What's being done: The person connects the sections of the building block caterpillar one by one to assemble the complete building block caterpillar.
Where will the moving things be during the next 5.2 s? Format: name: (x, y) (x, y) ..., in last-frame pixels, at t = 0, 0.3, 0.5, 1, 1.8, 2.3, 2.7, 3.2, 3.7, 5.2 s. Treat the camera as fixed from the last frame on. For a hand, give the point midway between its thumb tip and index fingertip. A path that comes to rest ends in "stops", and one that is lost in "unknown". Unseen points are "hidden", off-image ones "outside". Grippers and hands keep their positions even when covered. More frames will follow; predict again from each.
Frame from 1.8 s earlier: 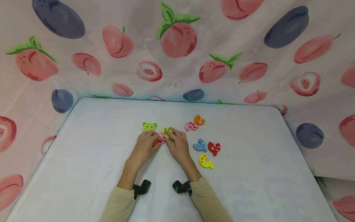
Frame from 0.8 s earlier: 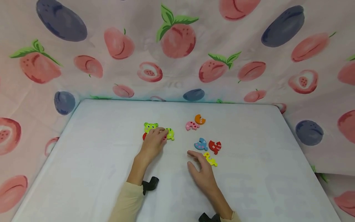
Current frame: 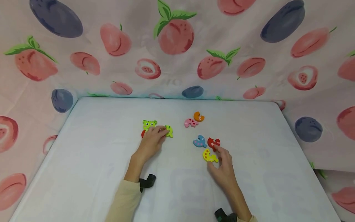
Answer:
right hand: (211, 154) (212, 154) (214, 152) (218, 142) (216, 143) (216, 144) (216, 148) (214, 151) (213, 148) (198, 142)

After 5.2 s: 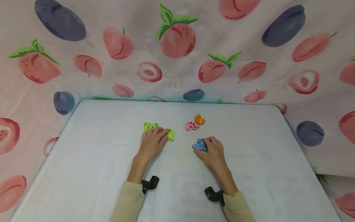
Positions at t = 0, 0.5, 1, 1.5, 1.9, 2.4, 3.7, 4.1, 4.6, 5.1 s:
blue caterpillar block: (200, 146) (200, 146) (199, 146) (198, 146) (190, 145) (177, 141) stops
right hand: (199, 145) (199, 146) (198, 146) (197, 146) (188, 145) (176, 140) (176, 140) (177, 144) (179, 154) (181, 159)

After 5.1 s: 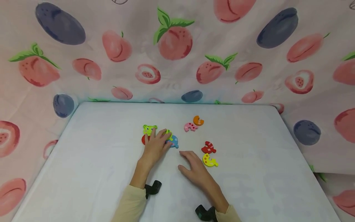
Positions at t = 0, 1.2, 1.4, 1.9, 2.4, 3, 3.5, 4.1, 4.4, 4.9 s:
yellow dotted caterpillar block: (209, 161) (204, 158) (202, 155) (198, 159) (197, 158) (185, 150) (180, 146) stops
right hand: (180, 159) (205, 157) (203, 156) (196, 160) (195, 159) (185, 150) (179, 145) stops

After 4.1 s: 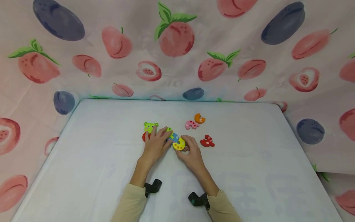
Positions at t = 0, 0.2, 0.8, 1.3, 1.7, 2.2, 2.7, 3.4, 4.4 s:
red striped caterpillar block: (207, 141) (207, 141) (207, 141) (207, 141) (207, 141) (207, 141) (208, 141) (188, 139) (186, 139)
left hand: (173, 137) (174, 137) (174, 137) (174, 137) (176, 140) (179, 143) stops
right hand: (179, 143) (179, 144) (178, 144) (178, 145) (178, 146) (191, 144) (206, 140) (185, 138) (185, 139)

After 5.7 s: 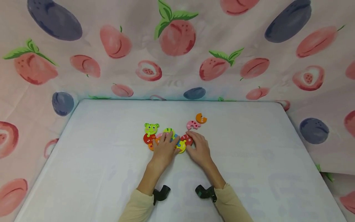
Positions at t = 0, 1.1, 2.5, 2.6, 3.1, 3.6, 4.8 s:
pink dotted caterpillar block: (193, 125) (193, 125) (193, 124) (192, 124) (192, 127) (196, 134) (194, 137)
right hand: (188, 138) (187, 139) (196, 130) (195, 128) (192, 130) (196, 138) (194, 137)

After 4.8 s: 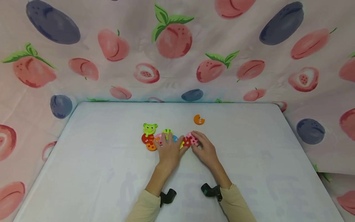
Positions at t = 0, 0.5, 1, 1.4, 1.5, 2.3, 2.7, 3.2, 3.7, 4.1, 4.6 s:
orange caterpillar tail block: (199, 120) (199, 120) (199, 120) (199, 120) (199, 120) (199, 120) (199, 120) (200, 121) (199, 141) (196, 144) (197, 146)
right hand: (192, 138) (192, 138) (192, 137) (192, 139) (192, 139) (199, 120) (197, 119) (199, 121) (198, 140) (196, 145) (197, 146)

